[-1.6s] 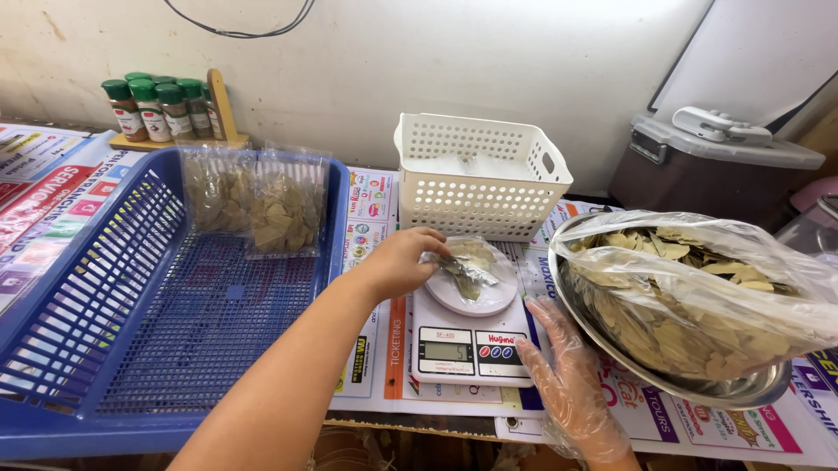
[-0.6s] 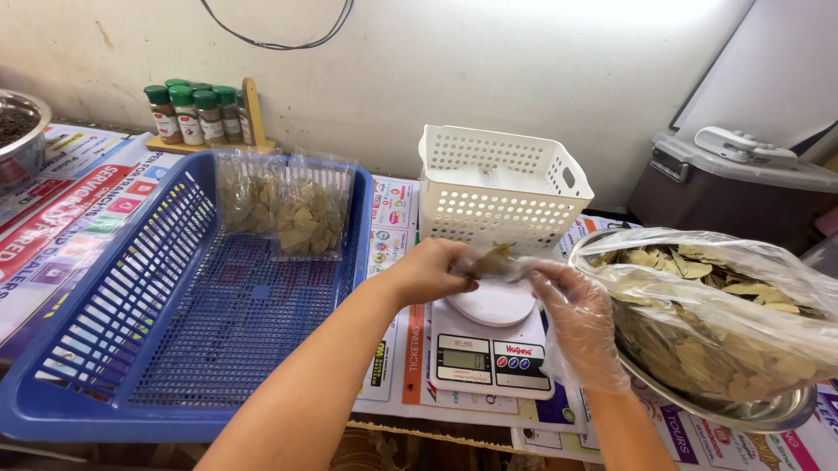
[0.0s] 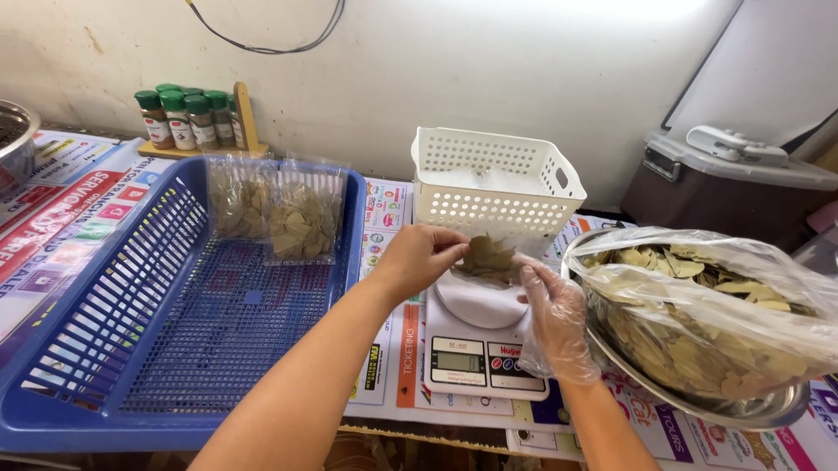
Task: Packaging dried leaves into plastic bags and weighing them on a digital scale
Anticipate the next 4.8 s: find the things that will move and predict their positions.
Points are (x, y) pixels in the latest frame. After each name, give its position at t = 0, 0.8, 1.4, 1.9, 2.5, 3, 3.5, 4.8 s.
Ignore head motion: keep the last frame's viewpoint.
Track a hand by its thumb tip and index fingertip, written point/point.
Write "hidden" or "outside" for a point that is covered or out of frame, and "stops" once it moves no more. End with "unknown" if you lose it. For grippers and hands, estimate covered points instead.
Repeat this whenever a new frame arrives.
small clear bag of bay leaves: (490, 258) (476, 236) (233, 159) (231, 203) (237, 196) stops
left hand: (468, 250)/(470, 247) (453, 238)/(459, 227) (202, 164)/(195, 150) (215, 228)/(183, 207) (244, 251)/(242, 234) (236, 219)/(246, 202) (245, 217)/(244, 203) (305, 236)/(294, 248)
right hand: (523, 268)/(515, 258) (578, 396)/(598, 341) (575, 389)/(589, 355) (568, 392)/(580, 357) stops

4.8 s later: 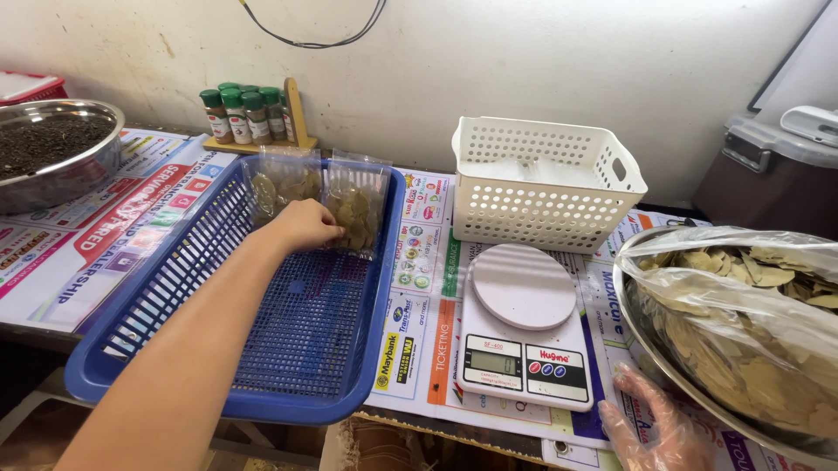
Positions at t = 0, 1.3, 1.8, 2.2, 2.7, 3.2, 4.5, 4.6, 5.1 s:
small clear plastic bag: hidden hidden hidden hidden hidden hidden (536, 118) (566, 113) (517, 251)
left hand: (344, 232)/(334, 243) (441, 390)/(468, 347) unknown
right hand: (608, 407)/(625, 368) (605, 407)/(622, 367) (604, 402)/(618, 366) (605, 406)/(620, 369) (605, 409)/(619, 370) (547, 157)/(535, 144) (547, 135)/(554, 126) (570, 134)/(582, 130) (545, 301)/(566, 267)

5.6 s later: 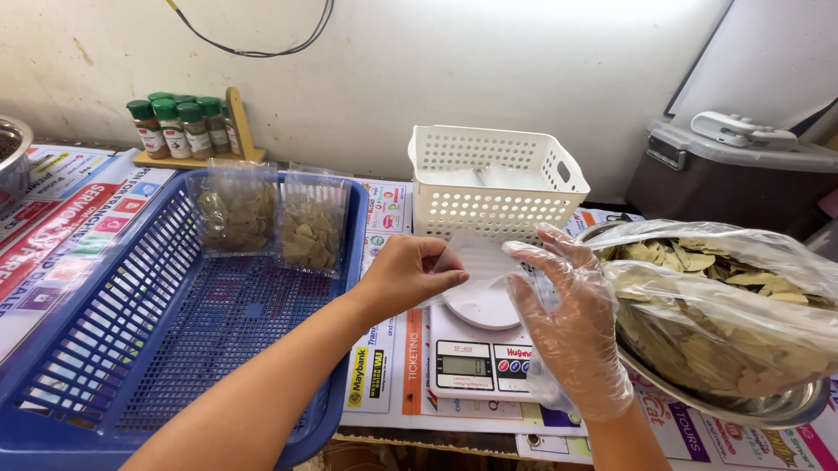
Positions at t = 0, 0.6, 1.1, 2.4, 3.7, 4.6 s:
small clear plastic bag: (479, 262) (483, 266) (477, 288) (501, 257) (515, 301) (522, 283)
blue plastic basket tray: (192, 318) (192, 318) (192, 318) (261, 331) (266, 316) (266, 316)
left hand: (466, 278)/(448, 285) (467, 286)/(456, 282) (482, 346)/(484, 249) (517, 307)/(485, 230) (523, 367)/(527, 266) (529, 355)/(511, 261)
right hand: (511, 274)/(514, 250) (485, 287)/(483, 270) (488, 296)/(481, 290) (380, 448)/(372, 404) (537, 321)/(526, 299) (636, 267)/(644, 261)

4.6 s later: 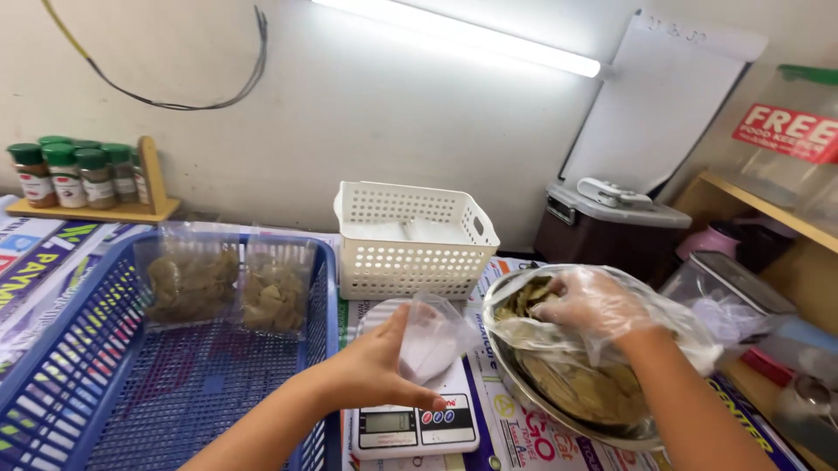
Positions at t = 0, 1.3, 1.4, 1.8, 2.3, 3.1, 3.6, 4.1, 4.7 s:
small bunch of dried bay leaves: hidden (632, 287) (631, 288) (536, 282) (445, 321) (428, 344) stops
left hand: (443, 406)/(427, 313) (453, 391)/(432, 306) (454, 395)/(431, 303) (456, 404)/(429, 304) (448, 399)/(426, 303) (453, 391)/(416, 297) (454, 393)/(419, 298) (453, 392)/(418, 298) (450, 396)/(426, 300)
right hand: (536, 314)/(542, 308) (623, 302)/(629, 286) (625, 303)/(629, 287) (539, 304)/(532, 285) (461, 314)/(455, 293) (647, 334)/(614, 326) (635, 345)/(609, 318) (660, 303)/(661, 299) (658, 284)/(652, 275)

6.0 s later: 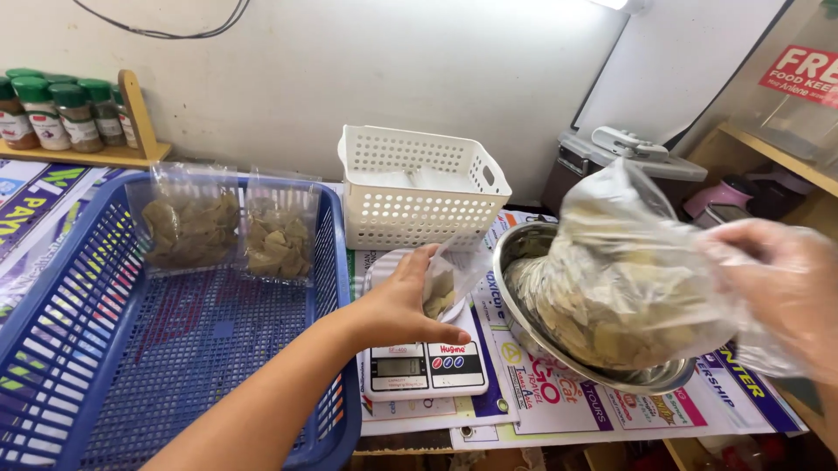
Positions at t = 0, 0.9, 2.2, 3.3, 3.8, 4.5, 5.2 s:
small clear plastic bag: (449, 281) (449, 282) (449, 282) (451, 278) (460, 272) (463, 266) (470, 260)
large plastic bag of bay leaves: (626, 275) (620, 287) (597, 297) stops
handful of dried bay leaves: hidden hidden (608, 254) (480, 237) (495, 210) (468, 244) (481, 245)
left hand: (465, 342)/(436, 246) (468, 342)/(438, 244) (469, 342)/(436, 245) (465, 344)/(444, 236) (450, 301)/(447, 270) (450, 299)/(459, 275) (450, 297)/(458, 271)
right hand: (703, 249)/(695, 248) (641, 250)/(626, 251) (608, 262)/(608, 257) (477, 228)/(459, 207) (495, 201)/(477, 177) (462, 218)/(457, 203) (487, 231)/(482, 214)

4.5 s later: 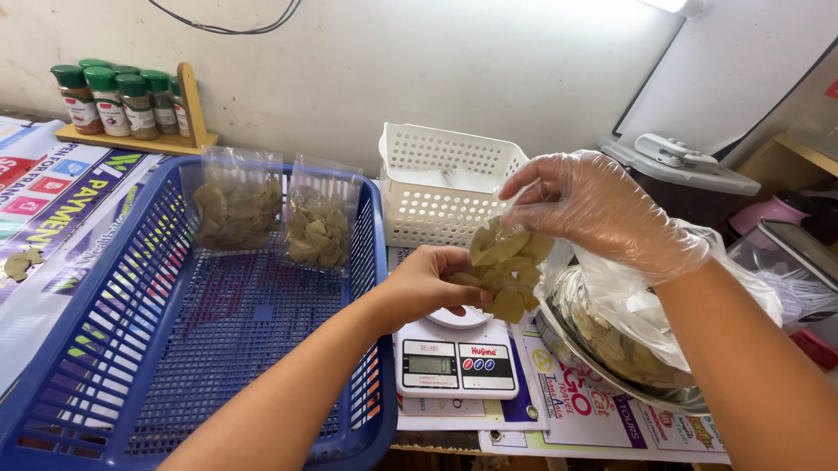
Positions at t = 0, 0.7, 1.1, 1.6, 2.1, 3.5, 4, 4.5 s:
small clear plastic bag: (503, 268) (510, 262) (497, 273) (495, 272) (496, 276) (495, 275) (496, 263) (451, 263)
handful of dried bay leaves: (511, 246) (523, 248) (506, 264) (510, 262) (522, 271) (495, 270) (496, 263) (451, 263)
left hand: (487, 300)/(496, 277) (487, 298)/(495, 273) (489, 300)/(486, 284) (487, 297)/(492, 278) (482, 305)/(486, 289) (486, 274)/(488, 274) (483, 267)/(484, 261) (432, 199)/(409, 205)
right hand: (507, 220)/(502, 204) (531, 234)/(526, 217) (498, 245)/(492, 240) (537, 245)/(528, 246) (558, 257)/(543, 259) (523, 283)/(492, 290) (519, 237)/(526, 168) (477, 278)/(486, 285)

